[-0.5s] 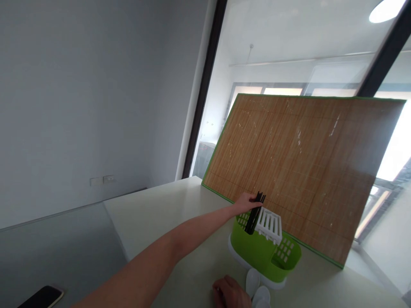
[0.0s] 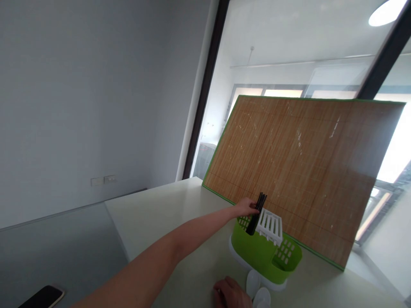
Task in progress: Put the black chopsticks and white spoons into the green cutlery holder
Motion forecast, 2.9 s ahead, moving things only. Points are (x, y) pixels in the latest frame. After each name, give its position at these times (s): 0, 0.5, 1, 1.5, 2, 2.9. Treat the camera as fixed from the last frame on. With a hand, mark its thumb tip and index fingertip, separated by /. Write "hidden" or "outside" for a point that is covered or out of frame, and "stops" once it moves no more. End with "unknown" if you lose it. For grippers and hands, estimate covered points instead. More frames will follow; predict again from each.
white spoon: (253, 283) (253, 283) (253, 283) (253, 283) (249, 282) (237, 261)
left hand: (259, 214)/(260, 212) (260, 213)/(259, 214) (259, 208)/(259, 214) (248, 204)/(250, 200) (258, 289)/(250, 286) (236, 257)/(235, 258)

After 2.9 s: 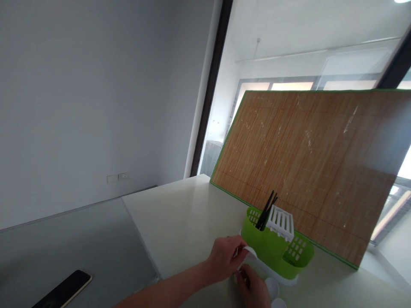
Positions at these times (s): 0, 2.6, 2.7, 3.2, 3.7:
white spoon: (248, 254) (258, 212) stops
white spoon: (271, 288) (260, 268) (260, 268) (257, 266) (254, 255)
left hand: (248, 251)/(246, 252) (258, 278)/(257, 274) (257, 277)/(257, 273) (254, 270)/(250, 271) (251, 253)/(250, 256)
right hand: (238, 270)/(238, 276) (266, 266)/(265, 259) (265, 267)/(264, 260) unknown

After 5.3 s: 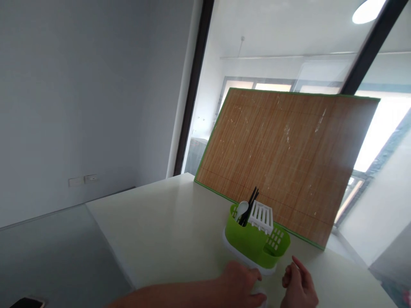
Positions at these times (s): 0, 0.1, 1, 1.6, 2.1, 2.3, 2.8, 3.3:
white spoon: (259, 293) (257, 289) (237, 254) (240, 253) (242, 192) (244, 204) (242, 209) (240, 210)
right hand: (293, 262)/(294, 258) (294, 264)/(294, 259) (235, 266)/(232, 267) (233, 266)/(232, 273) (236, 265)/(233, 266) (235, 266)/(232, 270) (233, 268)/(231, 271) (231, 275)/(229, 277)

